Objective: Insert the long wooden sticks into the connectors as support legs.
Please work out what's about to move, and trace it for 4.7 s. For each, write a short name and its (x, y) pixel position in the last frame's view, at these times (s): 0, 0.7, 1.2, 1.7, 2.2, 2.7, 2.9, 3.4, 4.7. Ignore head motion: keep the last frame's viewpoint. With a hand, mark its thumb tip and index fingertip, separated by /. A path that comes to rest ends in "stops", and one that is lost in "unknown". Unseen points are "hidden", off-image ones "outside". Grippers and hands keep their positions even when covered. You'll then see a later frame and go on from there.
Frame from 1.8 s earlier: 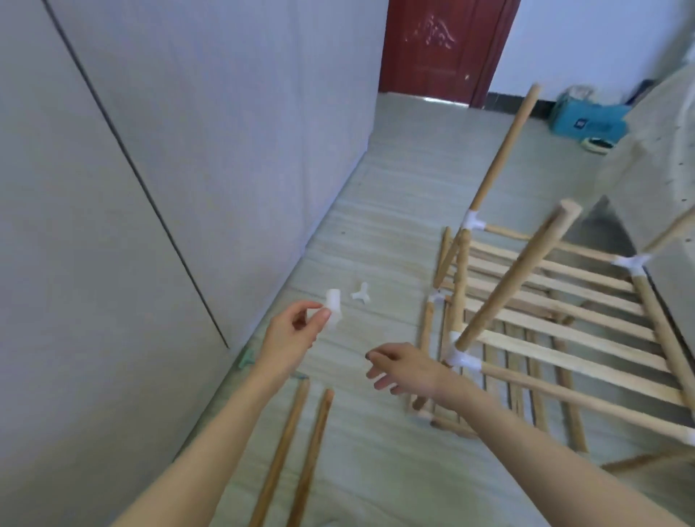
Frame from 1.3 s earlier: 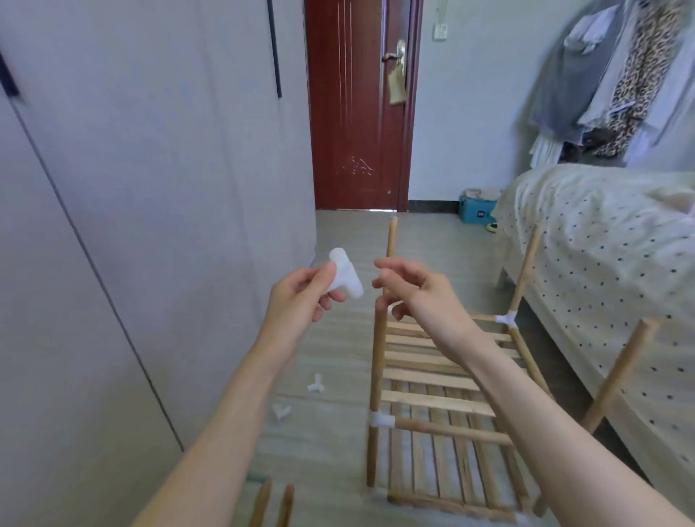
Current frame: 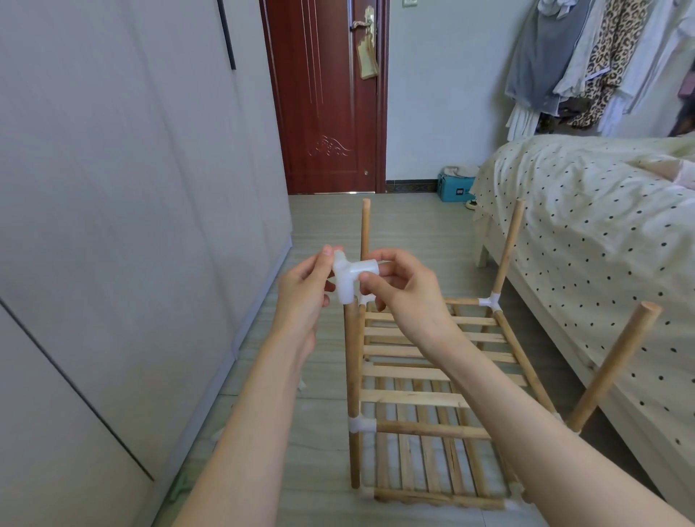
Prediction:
white plastic three-way connector: (351, 276) (355, 288) (356, 292) (357, 295) (365, 285) (397, 269) hidden hidden (360, 285)
round wooden stick: outside outside outside outside outside outside outside (224, 508) (576, 351)
left hand: (330, 246)/(347, 249) (342, 265)/(355, 261) (340, 277)/(358, 277) (340, 281)/(375, 293) (351, 300)/(364, 307) (248, 477)/(257, 481) outside outside (357, 270)/(345, 257)
right hand: (361, 275)/(363, 259) (362, 285)/(363, 280) (363, 295)/(362, 291) (367, 299)/(367, 291) (372, 296)/(375, 296) (301, 488)/(309, 477) outside/(310, 518) outside (433, 303)/(433, 294)

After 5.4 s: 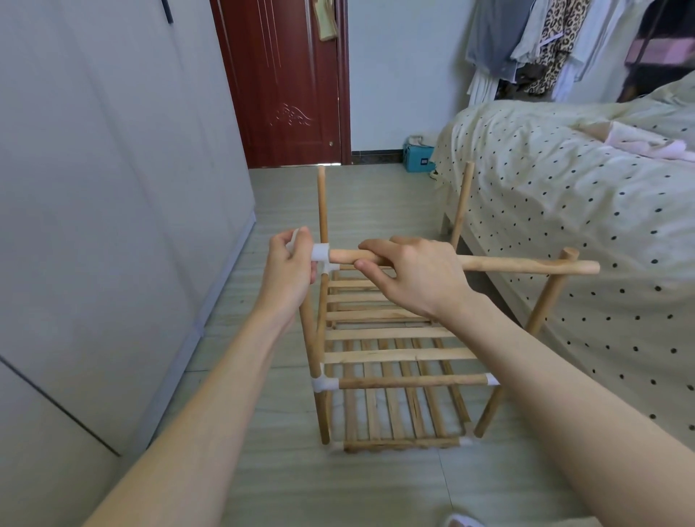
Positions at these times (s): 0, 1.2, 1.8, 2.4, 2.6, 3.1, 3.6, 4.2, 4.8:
white plastic three-way connector: (317, 251) (317, 252) (321, 254) (318, 252) (319, 257) (321, 260) (279, 249) (239, 236) (196, 194)
round wooden stick: (465, 263) (458, 251) (462, 251) (463, 250) (459, 248) (465, 250) (411, 251) (378, 260) (230, 252)
wooden rack with slatted shelves and legs: (396, 337) (396, 337) (396, 337) (396, 337) (396, 337) (396, 335) (384, 331) (368, 333) (340, 332)
left hand: (303, 226)/(304, 231) (301, 228)/(305, 229) (307, 233)/(312, 231) (303, 234)/(312, 242) (305, 238)/(311, 246) (309, 242)/(314, 252) (254, 224)/(277, 241) (285, 298)/(228, 266) (328, 361)/(321, 374)
right hand: (355, 255)/(358, 246) (347, 251)/(355, 248) (340, 251)/(350, 252) (366, 249)/(375, 243) (368, 249)/(374, 246) (372, 251)/(370, 247) (412, 256)/(418, 218) (459, 292)/(469, 287) (315, 324)/(312, 337)

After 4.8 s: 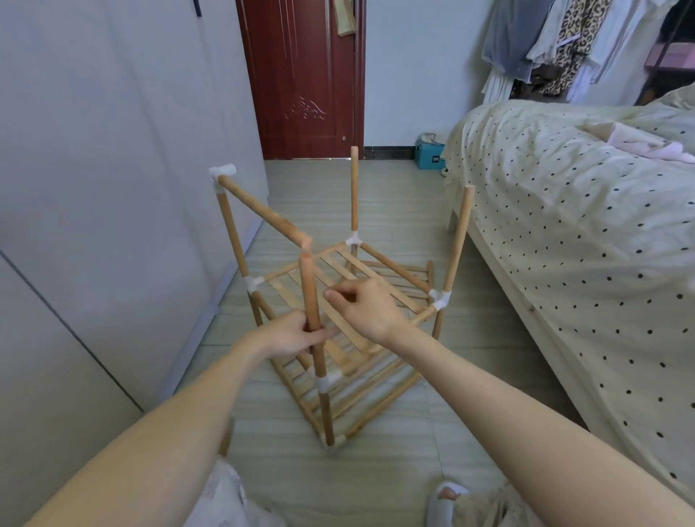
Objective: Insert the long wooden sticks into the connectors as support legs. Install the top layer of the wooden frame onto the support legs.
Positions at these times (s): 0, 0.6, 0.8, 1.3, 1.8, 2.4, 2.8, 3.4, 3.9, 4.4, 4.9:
white plastic three-way connector: (220, 176) (239, 160) (243, 161) (219, 160) hidden hidden hidden hidden hidden (232, 149) (232, 149)
round wooden stick: (264, 212) (227, 197) (218, 198) hidden hidden hidden hidden hidden hidden (205, 180) (205, 180)
wooden rack with slatted shelves and legs: (345, 315) (333, 305) (328, 307) (290, 307) (273, 310) stops
slatted wooden shelf panel: (400, 277) (400, 277) (400, 277) (400, 277) (400, 277) (400, 277) (416, 283) (436, 295) (448, 284) (488, 238) (366, 118)
left hand: (335, 329)/(328, 340) (338, 352)/(339, 367) (387, 351)/(382, 322) (351, 318)/(355, 299) (416, 364)/(415, 347) (423, 375)/(411, 350) (423, 375)/(411, 349) (422, 374)/(411, 350) (430, 382)/(426, 377) (385, 329)/(377, 343) (199, 247)/(189, 235)
right hand: (326, 292)/(322, 304) (430, 341)/(430, 346) (456, 313)/(465, 300) (406, 272)/(397, 271) (434, 324)/(431, 313) (415, 315)/(413, 300) (429, 320)/(427, 320) (421, 329)/(423, 330) (425, 311)/(430, 325) (454, 232)/(456, 253) (311, 168)/(325, 194)

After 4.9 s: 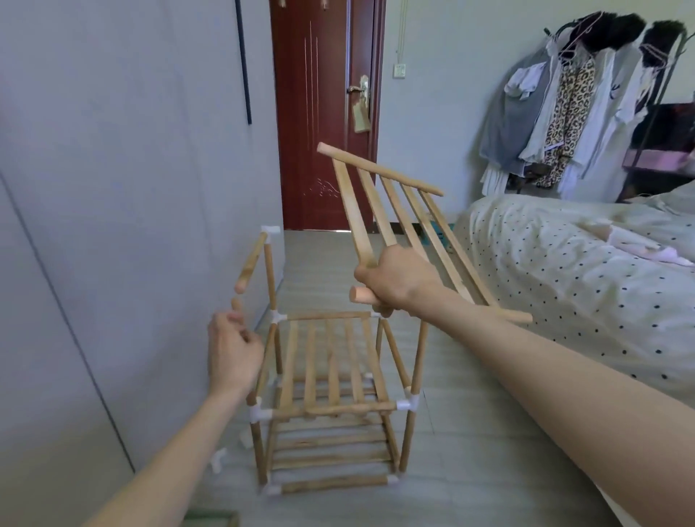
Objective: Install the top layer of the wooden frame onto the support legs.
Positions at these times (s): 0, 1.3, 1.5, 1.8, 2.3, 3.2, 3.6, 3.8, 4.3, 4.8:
white plastic three-way connector: (269, 231) (243, 248) (242, 248) (241, 246) (284, 248) (304, 253) stops
round wooden stick: (251, 262) (261, 292) (259, 290) (259, 290) (287, 301) (304, 344) stops
wooden rack with slatted shelves and legs: (329, 364) (330, 387) (325, 389) (323, 395) (364, 413) (364, 429) stops
slatted wooden shelf panel: (413, 234) (408, 310) (399, 314) (388, 320) (409, 309) (402, 259) (384, 244) (398, 239) (410, 269) (422, 278)
left hand: (247, 329)/(240, 317) (300, 377)/(290, 403) (300, 446)/(296, 409) (286, 415)/(274, 405) (303, 442)/(301, 437) (240, 288)/(243, 270) (308, 245)/(322, 242) (319, 244)/(331, 241) (340, 252)/(353, 252) (311, 226)/(318, 226)
right hand: (361, 268)/(372, 290) (361, 343)/(375, 356) (354, 347)/(372, 367) (354, 359)/(374, 379) (374, 340)/(390, 358) (363, 327)/(385, 344) (346, 357)/(380, 352) (380, 314)/(398, 338) (395, 267)/(406, 255) (387, 270)/(385, 284)

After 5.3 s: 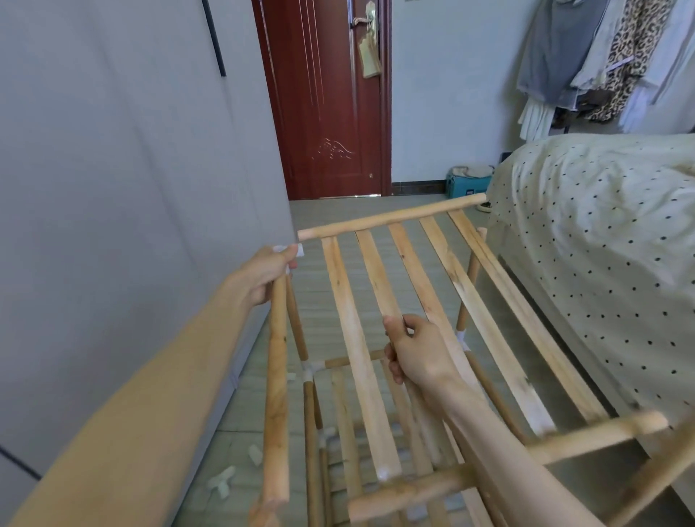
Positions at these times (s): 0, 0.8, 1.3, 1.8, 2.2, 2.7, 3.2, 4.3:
white plastic three-way connector: (293, 251) (283, 266) (283, 265) (283, 265) (287, 264) (286, 265) (284, 265) hidden
round wooden stick: (277, 380) (277, 380) (277, 380) (277, 380) (277, 380) (277, 380) (277, 380) (286, 423)
wooden rack with slatted shelves and legs: (375, 456) (375, 456) (375, 456) (375, 456) (375, 456) (375, 456) (375, 456) (372, 478)
slatted wooden shelf panel: (434, 315) (450, 333) (450, 332) (443, 337) (451, 338) (462, 323) (438, 334) (428, 332)
left hand: (298, 245)/(302, 254) (283, 258)/(287, 266) (283, 256)/(284, 263) (277, 256)/(281, 263) (279, 254)/(283, 264) (278, 254)/(281, 261) (277, 255)/(279, 262) (313, 255)/(313, 264)
right hand: (387, 315)/(386, 336) (398, 343)/(399, 364) (399, 342)/(403, 363) (391, 344)/(395, 364) (392, 346)/(397, 370) (399, 325)/(403, 350) (382, 340)/(385, 362) (374, 342)/(378, 365)

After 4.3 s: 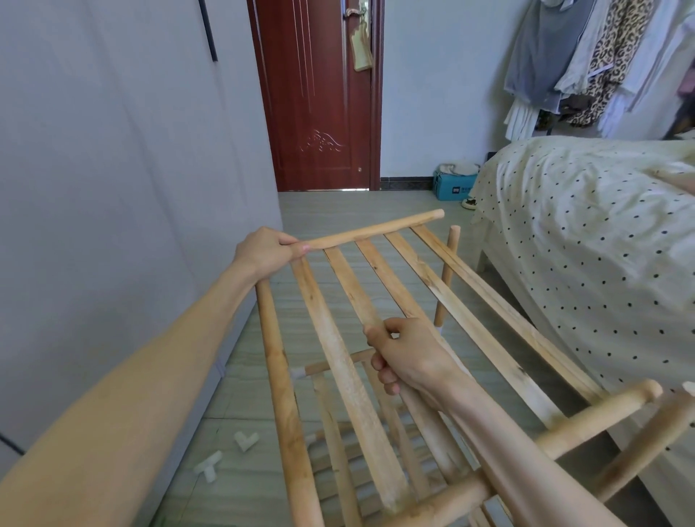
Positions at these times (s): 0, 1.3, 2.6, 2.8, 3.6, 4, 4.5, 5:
white plastic three-way connector: hidden (249, 285) (231, 370) (232, 368) (241, 362) (245, 356) stops
round wooden stick: (282, 397) (345, 400) (420, 496) (405, 501) (396, 474) (413, 480) (413, 491) (420, 485)
wooden rack with slatted shelves and legs: (358, 456) (350, 458) outside outside outside outside outside outside
slatted wooden shelf panel: (416, 315) (420, 310) (398, 323) (393, 339) (408, 327) (416, 342) (429, 356) (417, 352)
left hand: (307, 243)/(306, 252) (257, 236)/(272, 260) (238, 313)/(236, 317) (239, 314)/(235, 317) (240, 309)/(262, 303) (227, 305)/(261, 307) (202, 307)/(258, 311) (211, 319)/(257, 312)
right hand: (365, 325)/(369, 346) (378, 326)/(381, 348) (379, 342)/(398, 325) (309, 450)/(358, 379) (308, 430)/(348, 385) (330, 405)/(366, 365) (325, 395)/(367, 387) (322, 401)/(366, 375)

